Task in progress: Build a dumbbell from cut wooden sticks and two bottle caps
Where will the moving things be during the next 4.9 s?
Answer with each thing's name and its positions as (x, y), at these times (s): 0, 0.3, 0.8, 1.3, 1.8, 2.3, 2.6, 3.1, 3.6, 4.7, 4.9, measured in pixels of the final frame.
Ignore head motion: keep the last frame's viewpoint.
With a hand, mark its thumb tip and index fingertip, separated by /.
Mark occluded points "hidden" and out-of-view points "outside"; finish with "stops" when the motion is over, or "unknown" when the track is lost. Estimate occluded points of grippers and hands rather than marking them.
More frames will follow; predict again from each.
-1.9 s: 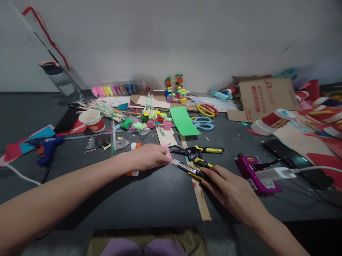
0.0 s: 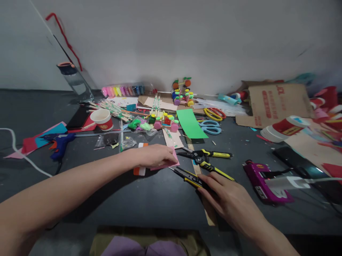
yellow and black utility knife: (194, 180) (193, 180) (190, 181) (184, 185) (211, 147) stops
pink paper sheet: (172, 159) (171, 159) (171, 159) (171, 159) (172, 158) (171, 160) (168, 162) (157, 166) (158, 166) (164, 161) (164, 161)
narrow pink paper strip: hidden hidden hidden hidden hidden hidden hidden (160, 156) (160, 160) (171, 148) (167, 140)
left hand: (170, 162)/(175, 167) (169, 161)/(175, 166) (167, 161)/(175, 166) (168, 161)/(175, 165) (169, 167)/(168, 162) (168, 165)/(167, 157) (168, 165)/(168, 158) (163, 160)/(163, 153) (163, 161)/(164, 156) (176, 148)/(174, 155) (165, 140)/(166, 145)
right hand: (200, 185)/(195, 177) (198, 185)/(194, 177) (195, 185)/(191, 179) (193, 189)/(187, 182) (215, 154)/(216, 150) (184, 156)/(181, 152) (171, 159)/(169, 156) (163, 163)/(165, 160) (162, 167)/(164, 166) (180, 142)/(179, 145) (196, 120)/(198, 118)

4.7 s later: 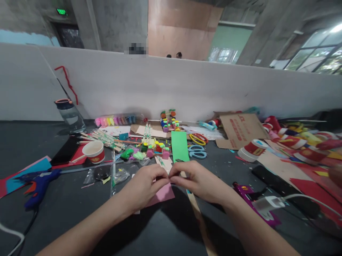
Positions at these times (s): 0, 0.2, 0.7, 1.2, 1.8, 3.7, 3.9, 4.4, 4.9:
narrow pink paper strip: (165, 179) (161, 171) (145, 164) (137, 160) (132, 159) (133, 162) (134, 162) stops
blue-handled scissors: (196, 151) (196, 151) (194, 151) (222, 134) (163, 182) hidden (159, 184) stops
left hand: (169, 179)/(168, 186) (159, 172)/(160, 176) (146, 160)/(144, 168) (137, 157)/(137, 165) (131, 157)/(132, 163) (133, 161)/(137, 166) (134, 161)/(137, 163) (135, 161)/(138, 163) (130, 159)/(133, 160)
right hand: (173, 172)/(171, 175) (184, 147)/(185, 145) (199, 154)/(200, 150) (220, 145)/(222, 148) (162, 204)/(160, 182) unknown

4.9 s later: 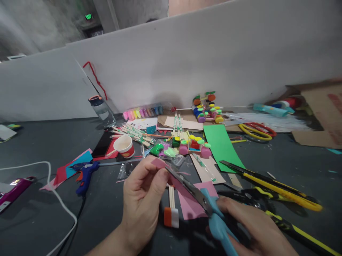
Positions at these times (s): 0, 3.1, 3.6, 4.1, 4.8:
narrow pink paper strip: (173, 178) (181, 186) (187, 195) (187, 195) (186, 185)
blue-handled scissors: (207, 203) (208, 203) hidden hidden (216, 191)
left hand: (164, 168)/(170, 173) (169, 172)/(174, 182) (168, 171)/(175, 184) (171, 173)/(181, 185) (175, 171)/(178, 179)

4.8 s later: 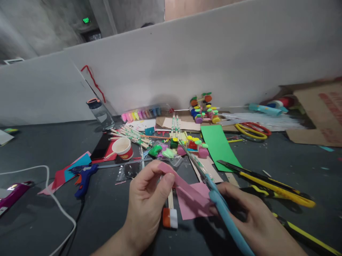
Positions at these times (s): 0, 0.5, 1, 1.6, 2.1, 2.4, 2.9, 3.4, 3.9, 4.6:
narrow pink paper strip: (183, 185) (166, 158) (161, 152) (175, 148) (200, 175) (217, 187) (172, 184) (172, 186) stops
blue-handled scissors: (213, 191) (217, 189) (207, 195) (210, 186) (209, 202) (211, 224) stops
left hand: (172, 171)/(175, 179) (158, 159)/(156, 162) (151, 155)/(153, 157) (159, 155)/(162, 159) (183, 178)/(193, 189) (191, 205)/(206, 203) (166, 197)/(165, 213) (172, 198)/(170, 212) (172, 199)/(167, 213) (174, 199)/(172, 213)
right hand: (207, 204)/(207, 202) (212, 211)/(205, 193) (205, 213)/(204, 208) (217, 197)/(227, 204) (205, 203)/(204, 200) (200, 192)/(197, 198) (172, 185)/(177, 195) (171, 190)/(172, 198) (173, 193)/(175, 202) (176, 196)/(183, 207)

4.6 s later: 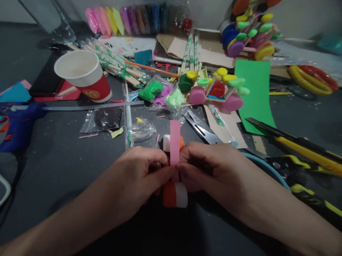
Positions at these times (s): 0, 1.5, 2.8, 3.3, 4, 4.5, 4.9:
narrow pink paper strip: (175, 149) (175, 148) (182, 169) (181, 167) (180, 171) (178, 153) (179, 164)
right hand: (182, 162)/(193, 179) (178, 148)/(177, 139) (182, 156)/(180, 161) (181, 160)/(181, 167) (183, 159)/(180, 171) (199, 145)/(193, 144) (179, 169)/(177, 154)

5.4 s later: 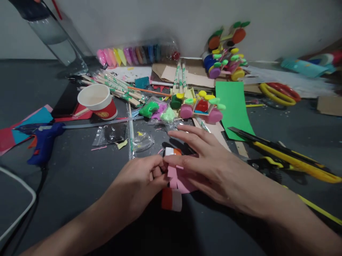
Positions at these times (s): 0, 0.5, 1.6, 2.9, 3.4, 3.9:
narrow pink paper strip: (173, 174) (192, 155) (183, 170) (196, 149) (162, 175) (117, 152)
dumbbell of sticks and bottle caps: (172, 180) (172, 180) (169, 183) (163, 182) (163, 182) (162, 173)
left hand: (168, 173)/(168, 180) (169, 163)/(166, 171) (158, 172)/(169, 150) (151, 163)/(152, 166) (167, 166)/(160, 180) (149, 162)/(149, 158)
right hand: (183, 168)/(166, 163) (190, 145)/(188, 153) (181, 154)/(177, 159) (190, 145)/(191, 150) (173, 156)/(169, 151) (169, 158)/(159, 152)

